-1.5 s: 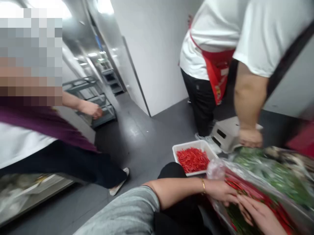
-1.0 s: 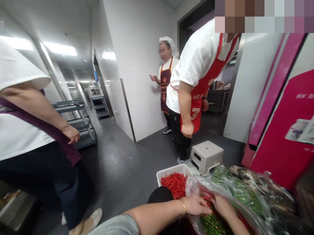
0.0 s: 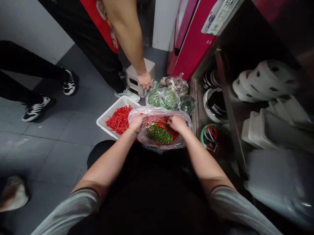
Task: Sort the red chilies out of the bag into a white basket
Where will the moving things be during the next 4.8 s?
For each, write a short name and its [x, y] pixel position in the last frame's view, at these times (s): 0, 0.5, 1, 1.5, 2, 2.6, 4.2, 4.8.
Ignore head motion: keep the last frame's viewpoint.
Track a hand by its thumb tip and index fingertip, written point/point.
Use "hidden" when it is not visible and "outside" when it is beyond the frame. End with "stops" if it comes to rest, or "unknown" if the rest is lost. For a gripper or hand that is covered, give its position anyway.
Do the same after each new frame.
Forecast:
handful of red chilies: [152, 125] [154, 121] [151, 121] [145, 122] [148, 122] [151, 121] hidden [143, 118]
left hand: [150, 114]/[149, 117] [162, 121]/[156, 123] [159, 118]/[153, 123] [151, 116]/[151, 115] [156, 115]/[152, 120] [159, 121]/[155, 124] unknown
right hand: [169, 121]/[170, 122] [158, 127]/[159, 129] [155, 130]/[157, 134] [159, 127]/[160, 123] [171, 120]/[171, 121] [156, 121]/[158, 123] [158, 129]/[158, 130] [164, 128]/[163, 127]

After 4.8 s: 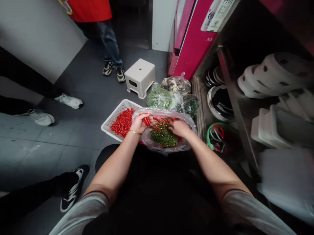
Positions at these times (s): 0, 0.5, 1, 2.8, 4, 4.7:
left hand: [150, 114]/[150, 115] [158, 120]/[151, 122] [159, 119]/[154, 122] [159, 120]/[155, 122] [156, 118]/[153, 118] [161, 121]/[156, 124]
right hand: [168, 130]/[167, 130] [166, 126]/[165, 125] [161, 128]/[165, 132] [163, 120]/[161, 120] [168, 129]/[167, 125] [166, 128]/[168, 128]

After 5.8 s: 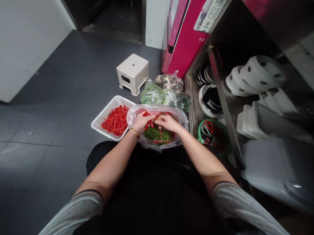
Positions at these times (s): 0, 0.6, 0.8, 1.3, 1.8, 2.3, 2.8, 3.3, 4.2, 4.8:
handful of red chilies: [147, 118] [143, 112] [140, 109] [140, 109] [136, 109] [138, 114] [140, 117] [143, 120] [151, 127] hidden
left hand: [156, 116]/[152, 116] [151, 112]/[147, 114] [148, 110]/[144, 111] [148, 108]/[144, 110] [146, 109]/[141, 111] [143, 125]/[144, 121] [143, 121]/[142, 121] [144, 129]/[145, 125] [159, 131]/[160, 127] unknown
right hand: [156, 122]/[158, 125] [168, 124]/[171, 118] [173, 124]/[173, 116] [178, 127]/[186, 120] [185, 116]/[184, 118] [160, 128]/[159, 128] unknown

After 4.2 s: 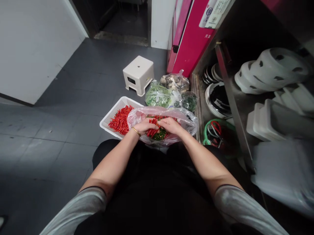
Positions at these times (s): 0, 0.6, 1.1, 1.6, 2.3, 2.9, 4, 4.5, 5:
handful of red chilies: hidden hidden hidden [160, 117] [157, 112] [159, 111] [156, 112] [157, 115] [152, 116]
right hand: [157, 122]/[161, 129] [168, 119]/[166, 116] [160, 120]/[157, 117] [166, 115]/[165, 119] [168, 122]/[166, 120] [170, 114]/[168, 119] [164, 117]/[164, 115] [160, 111]/[164, 114] [160, 121]/[164, 121]

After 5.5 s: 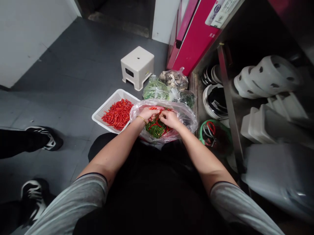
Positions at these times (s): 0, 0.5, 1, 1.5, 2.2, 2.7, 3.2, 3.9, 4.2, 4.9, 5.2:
handful of red chilies: [153, 111] [151, 111] [152, 114] [153, 112] [154, 114] [151, 107] [150, 107] [149, 103] [152, 106] [150, 109] [149, 110]
left hand: [162, 111]/[155, 115] [160, 108]/[154, 110] [161, 108]/[157, 111] [160, 113]/[158, 112] [158, 118]/[158, 114] [159, 110]/[155, 110] [153, 114]/[153, 111] [158, 107]/[154, 105] [156, 112]/[155, 107] [160, 109]/[156, 108] [159, 112]/[155, 110]
right hand: [162, 117]/[161, 119] [157, 116]/[161, 119] [157, 116]/[158, 120] [156, 111]/[160, 115] [160, 123]/[160, 123] [163, 110]/[161, 114] [153, 109]/[153, 111] unknown

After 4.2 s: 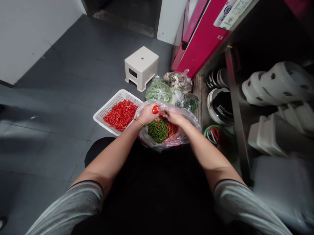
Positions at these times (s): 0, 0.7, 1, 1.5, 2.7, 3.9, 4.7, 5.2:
handful of red chilies: [156, 110] [154, 114] [153, 115] [159, 117] [161, 118] [161, 117] [156, 115] [146, 109]
left hand: [159, 116]/[159, 111] [164, 114]/[160, 113] [163, 117]/[159, 115] [167, 118]/[164, 116] [167, 126]/[167, 118] [169, 121]/[166, 114] [164, 118]/[160, 112] [153, 117]/[153, 107]

